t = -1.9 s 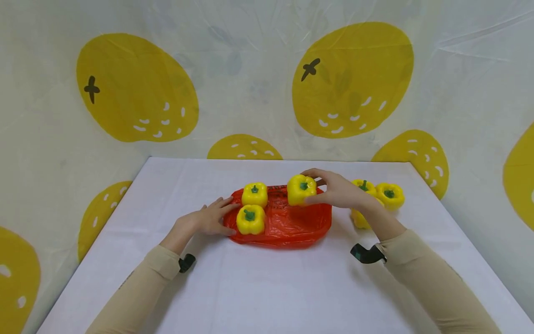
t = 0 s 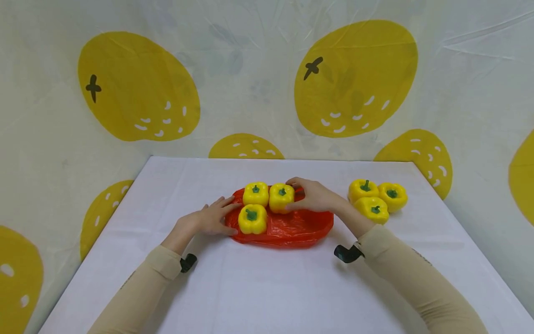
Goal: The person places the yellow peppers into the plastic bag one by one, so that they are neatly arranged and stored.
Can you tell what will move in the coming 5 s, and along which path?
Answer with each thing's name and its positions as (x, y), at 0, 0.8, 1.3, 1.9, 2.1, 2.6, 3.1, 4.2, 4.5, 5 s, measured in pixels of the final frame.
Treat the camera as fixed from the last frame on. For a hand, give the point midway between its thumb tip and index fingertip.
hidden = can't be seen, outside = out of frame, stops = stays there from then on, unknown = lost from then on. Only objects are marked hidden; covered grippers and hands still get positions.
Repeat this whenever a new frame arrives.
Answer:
right hand: (290, 198) (315, 192) (339, 183) (367, 176) (375, 176) (393, 179) (400, 189) (397, 196) (398, 196) (407, 191)

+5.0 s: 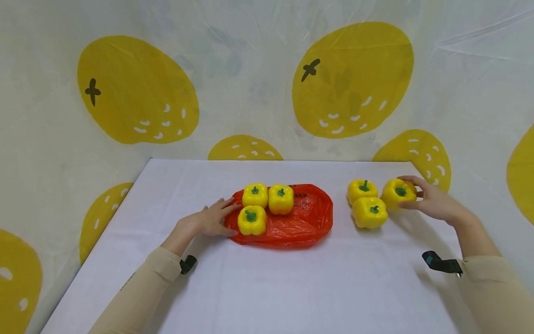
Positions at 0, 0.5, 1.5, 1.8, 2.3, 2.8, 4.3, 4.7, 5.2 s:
yellow bell pepper: (399, 194) (403, 185) (383, 175) (370, 177) (351, 186) (335, 192) (295, 212) (290, 216) (284, 220)
right hand: (405, 191) (410, 181) (388, 173) (375, 176) (356, 185) (340, 191) (298, 211) (293, 216) (287, 221)

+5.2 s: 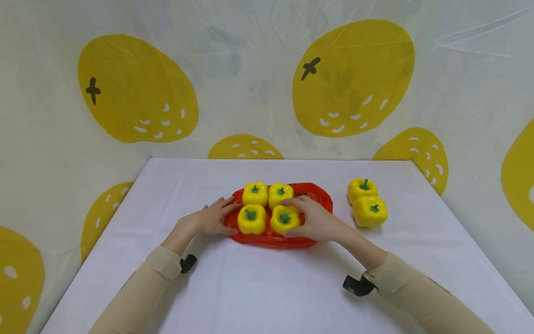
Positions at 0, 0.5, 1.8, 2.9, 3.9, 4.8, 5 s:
right hand: (287, 220) (285, 220) (307, 210) (359, 189) (378, 199) (378, 210) (378, 211)

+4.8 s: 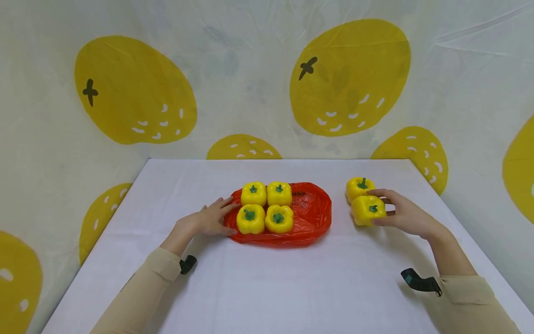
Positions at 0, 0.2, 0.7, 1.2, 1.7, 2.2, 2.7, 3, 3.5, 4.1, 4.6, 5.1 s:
yellow bell pepper: (368, 211) (368, 211) (370, 211) (367, 207) (359, 200) (351, 192) (337, 189) (327, 189) (316, 189) (308, 194) (305, 197) (305, 197)
right hand: (376, 208) (376, 209) (377, 209) (376, 204) (368, 197) (361, 190) (346, 187) (336, 186) (324, 188) (315, 193) stops

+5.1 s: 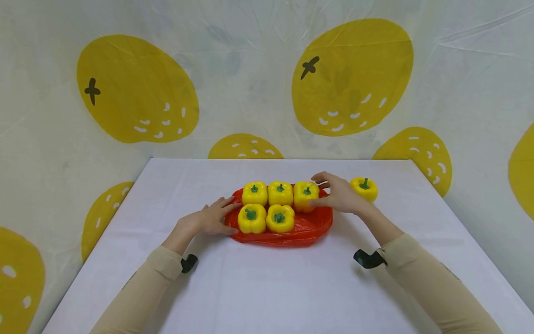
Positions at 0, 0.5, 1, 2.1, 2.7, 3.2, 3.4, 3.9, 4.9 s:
yellow bell pepper: (364, 189) (364, 189) (364, 189) (364, 189) (361, 193) (362, 193) (362, 192) (358, 186) (344, 183)
right hand: (316, 192) (335, 185) (359, 174) (367, 185) (367, 188) (367, 188) (367, 188) (366, 184) (353, 184)

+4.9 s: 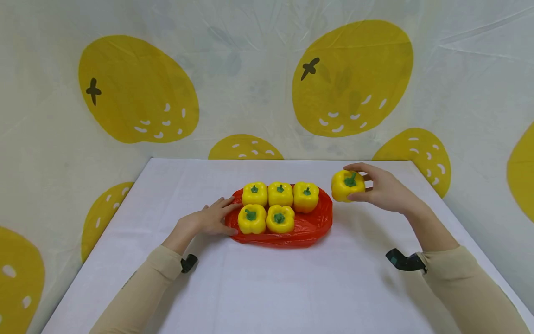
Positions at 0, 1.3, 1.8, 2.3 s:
yellow bell pepper: (348, 186) (325, 202) (317, 209) (312, 215)
right hand: (352, 184) (327, 201) (320, 208) (316, 213)

